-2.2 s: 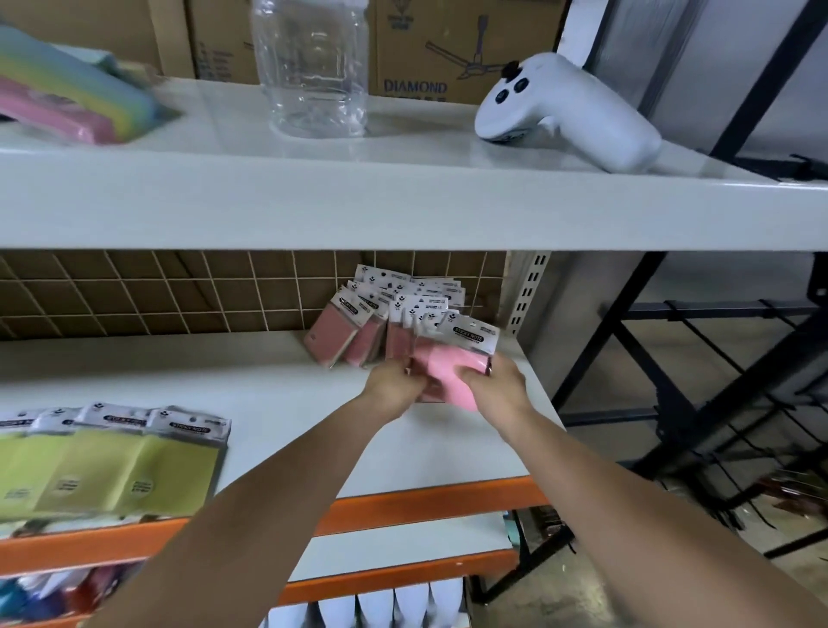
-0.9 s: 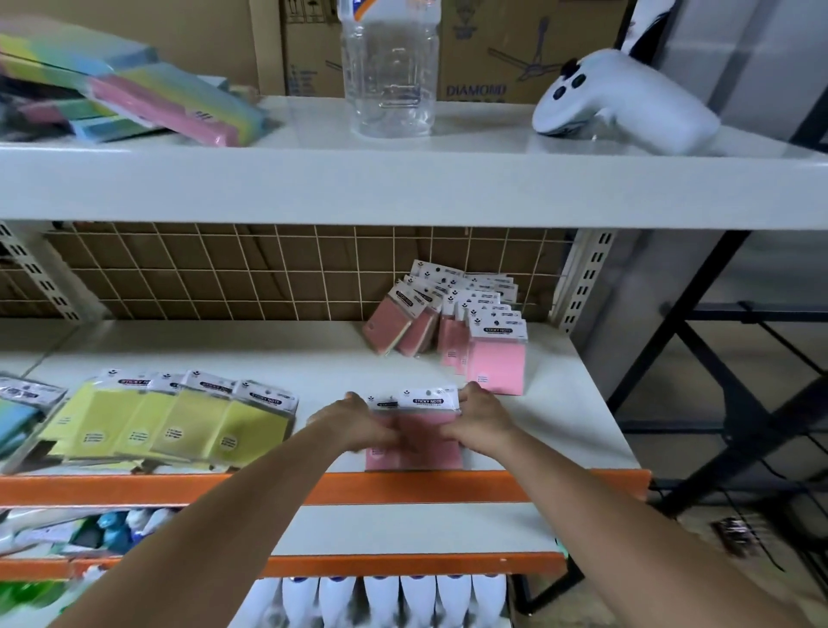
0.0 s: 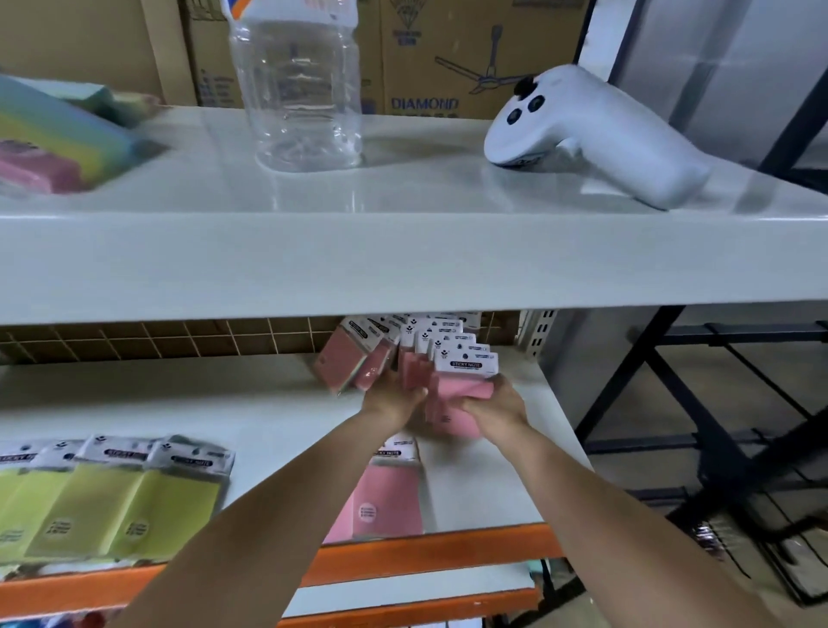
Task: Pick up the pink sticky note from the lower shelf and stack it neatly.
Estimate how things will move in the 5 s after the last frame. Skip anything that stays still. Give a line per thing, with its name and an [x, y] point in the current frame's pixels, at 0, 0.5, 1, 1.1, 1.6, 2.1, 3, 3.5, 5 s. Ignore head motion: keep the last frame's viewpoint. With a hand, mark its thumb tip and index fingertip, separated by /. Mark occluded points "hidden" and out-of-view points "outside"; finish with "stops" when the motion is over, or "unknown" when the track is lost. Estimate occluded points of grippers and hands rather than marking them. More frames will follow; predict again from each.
pink sticky note packs: [459, 395] [488, 405] [484, 449] [479, 458] [448, 489] [478, 486] [494, 515] stops
pink sticky note packs: [417, 363] [429, 374] [437, 368] [435, 372] [393, 371] [375, 410] [399, 475] [401, 476] [376, 483]
pink sticky note packs: [348, 354] [348, 354] [348, 354] [348, 354] [348, 354] [348, 354] [348, 354] [348, 354] [363, 362]
left hand: [422, 386]/[403, 382] [425, 397]/[402, 380] [434, 387]/[398, 379] [426, 394]/[405, 386] [384, 389]/[372, 381] [365, 424]/[355, 419] [338, 477]/[342, 488] [350, 454]/[306, 447] [349, 362]/[350, 367]
right hand: [448, 400]/[477, 383] [493, 406]/[497, 395] [486, 446]/[487, 432] [479, 452]/[482, 440] [460, 474]/[467, 466] [476, 482]/[497, 459] [455, 470]/[462, 467] [449, 462]/[450, 441] [337, 375]/[359, 359]

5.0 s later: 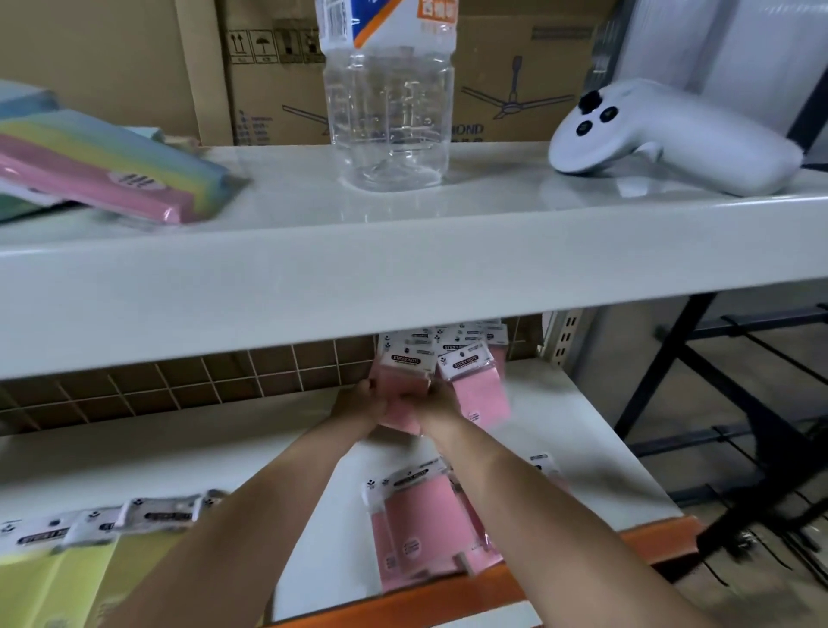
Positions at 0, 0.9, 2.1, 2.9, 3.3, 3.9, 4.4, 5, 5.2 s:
pink sticky note packs: [401, 388] [433, 428] [499, 494] stops
pink sticky note packs: [479, 387] [479, 387] [479, 387] [479, 387] [479, 387] [476, 390] [483, 390] [505, 385] [502, 394]
left hand: [384, 391]/[383, 396] [390, 442]/[396, 443] [425, 489]/[385, 493] [428, 418]/[391, 416] [465, 394]/[428, 385] [461, 405]/[440, 397] [462, 405]/[444, 393] [469, 394]/[460, 385] [469, 408]/[454, 394]
right hand: [385, 403]/[398, 385] [446, 421]/[458, 416] [566, 461]/[559, 455] [524, 438]/[536, 413] [488, 407]/[517, 389] [475, 406]/[492, 390] [474, 406]/[495, 395] [496, 402]/[504, 394] [495, 405]/[506, 393]

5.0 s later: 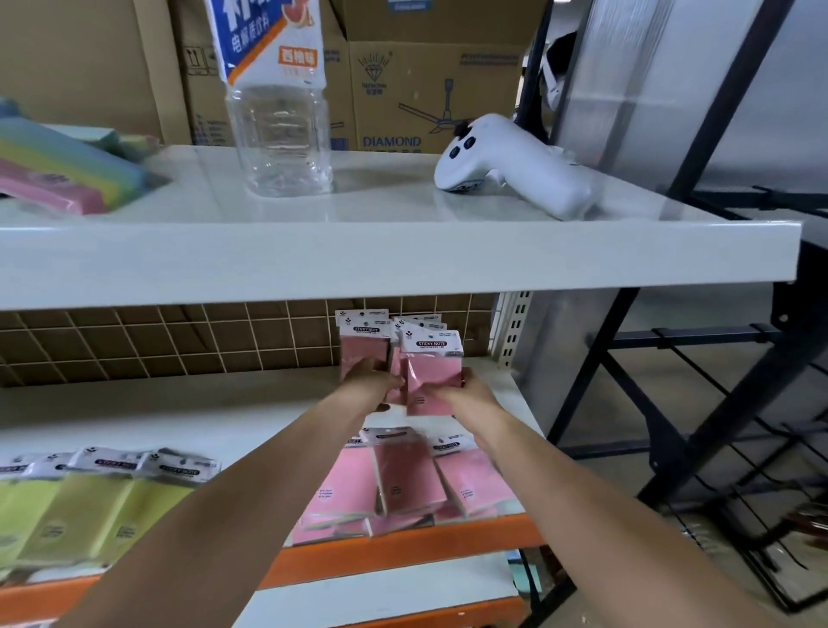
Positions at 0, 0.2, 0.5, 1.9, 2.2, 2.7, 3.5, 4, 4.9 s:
pink sticky note packs: [431, 375] [424, 382] [405, 407] [381, 459] [377, 466] stops
pink sticky note packs: hidden hidden [412, 362] [412, 362] [412, 362] [412, 362] [423, 362] [431, 368] [416, 423]
left hand: [400, 382]/[393, 373] [394, 393]/[385, 380] [376, 411]/[362, 411] [335, 434]/[315, 432] [344, 410]/[325, 408] [404, 378]/[393, 375] [411, 383]/[408, 380] [398, 375]/[399, 380] [382, 426]/[385, 425]
right hand: [419, 390]/[432, 384] [414, 392]/[430, 382] [400, 418]/[412, 409] [480, 477]/[495, 480] [468, 435]/[487, 443] [417, 389]/[441, 379] [407, 381]/[426, 373] [419, 385]/[426, 376] [440, 419]/[435, 420]

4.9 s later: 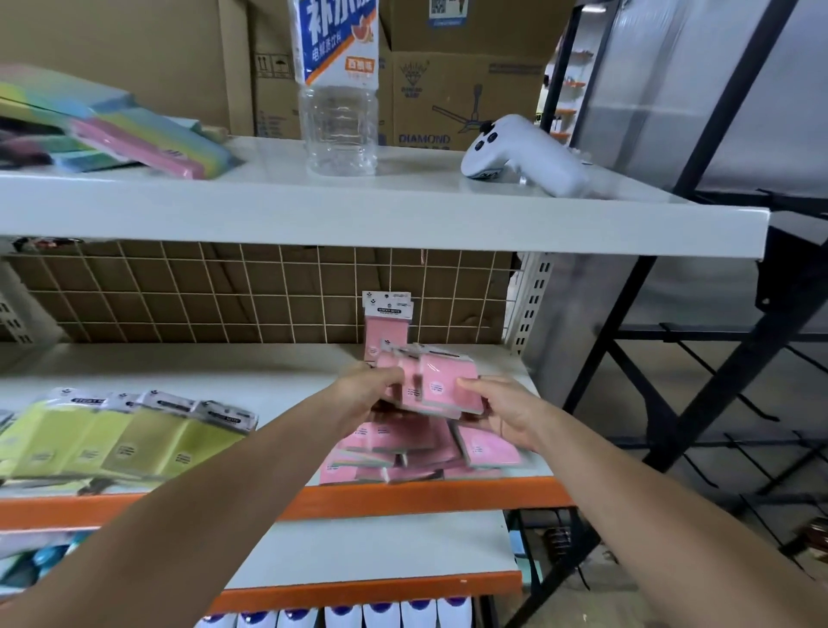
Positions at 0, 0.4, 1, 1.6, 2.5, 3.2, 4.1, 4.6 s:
pink sticky note packs: [433, 382] [397, 403] [399, 405] [406, 405] [386, 415] stops
pink sticky note pack: [387, 326] [387, 326] [387, 326] [387, 326] [387, 326] [387, 326] [383, 331] [347, 350]
left hand: [403, 387]/[406, 387] [378, 404]/[374, 404] [385, 398]/[366, 400] [351, 406]/[347, 411] [366, 347]/[353, 354] [381, 345]/[371, 345] [373, 340]/[373, 338] [342, 355]/[347, 353]
right hand: [455, 386]/[450, 388] [489, 414]/[487, 409] [457, 404]/[474, 403] [459, 405]/[458, 411] [462, 377]/[470, 382] [424, 367]/[433, 381] [419, 345]/[422, 361] [458, 361]/[461, 350]

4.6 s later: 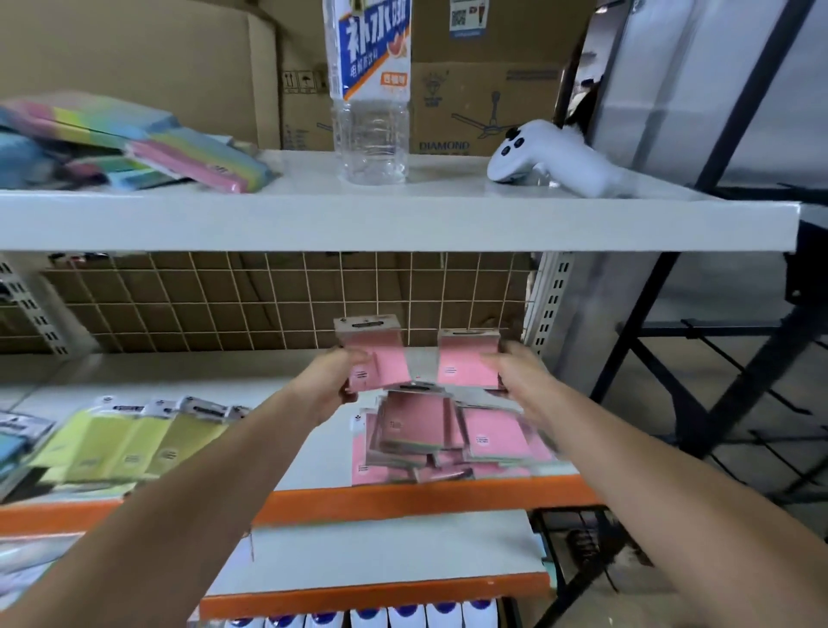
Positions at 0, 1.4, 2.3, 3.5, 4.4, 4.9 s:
pink sticky note packs: [414, 418] [414, 418] [414, 418] [414, 418] [421, 410] [414, 391]
pink sticky note pack: [375, 354] [341, 454] [340, 461] stops
pink sticky note pack: [468, 359] [491, 425] stops
left hand: [369, 358]/[374, 356] [336, 445]/[316, 432] [339, 423]/[337, 425] [395, 461]/[392, 448] [384, 425]/[388, 423] [384, 404]/[385, 409]
right hand: [484, 361]/[486, 351] [489, 407]/[495, 395] [484, 410]/[481, 416] [477, 477]/[476, 494] [436, 425]/[433, 426] [427, 412]/[435, 411]

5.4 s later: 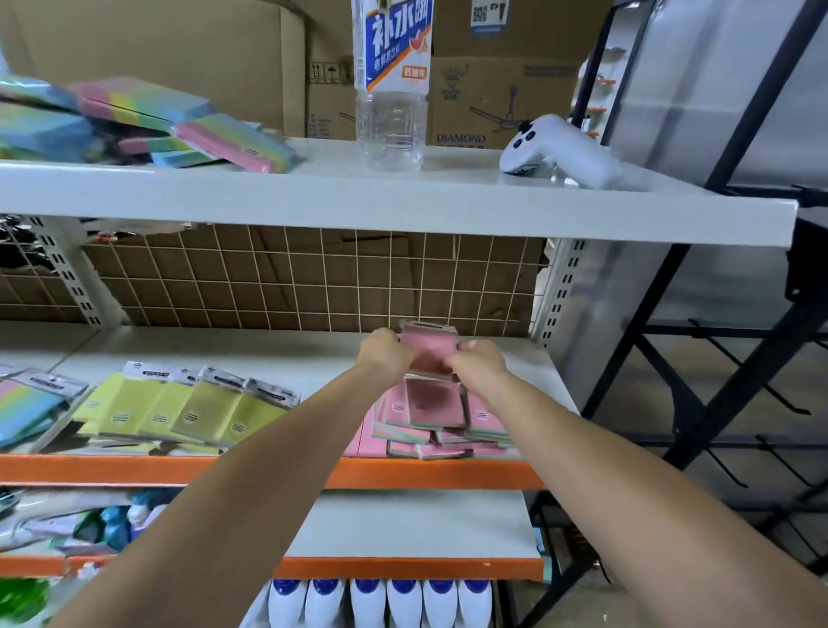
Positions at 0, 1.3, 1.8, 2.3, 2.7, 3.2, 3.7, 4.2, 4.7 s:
pink sticky note packs: [428, 350] [420, 310] [419, 307] [423, 303] [423, 303] [423, 303] [423, 303] hidden hidden
pink sticky note pack: [435, 401] [435, 401] [435, 401] [435, 401] [435, 401] [435, 403] [428, 338] [420, 315] [419, 314]
left hand: [406, 353]/[402, 357] [414, 340]/[415, 332] [406, 349]/[400, 329] [406, 347]/[412, 349] [402, 360]/[393, 362] [409, 394]/[407, 403] [410, 345]/[413, 349] [436, 326]/[434, 320] [434, 329]/[438, 321]
right hand: [447, 365]/[446, 359] [441, 352]/[421, 348] [435, 355]/[426, 336] [443, 353]/[444, 336] [453, 366]/[461, 378] [452, 383]/[461, 388] [445, 335]/[441, 333] [429, 348]/[425, 329] [429, 346]/[423, 330]

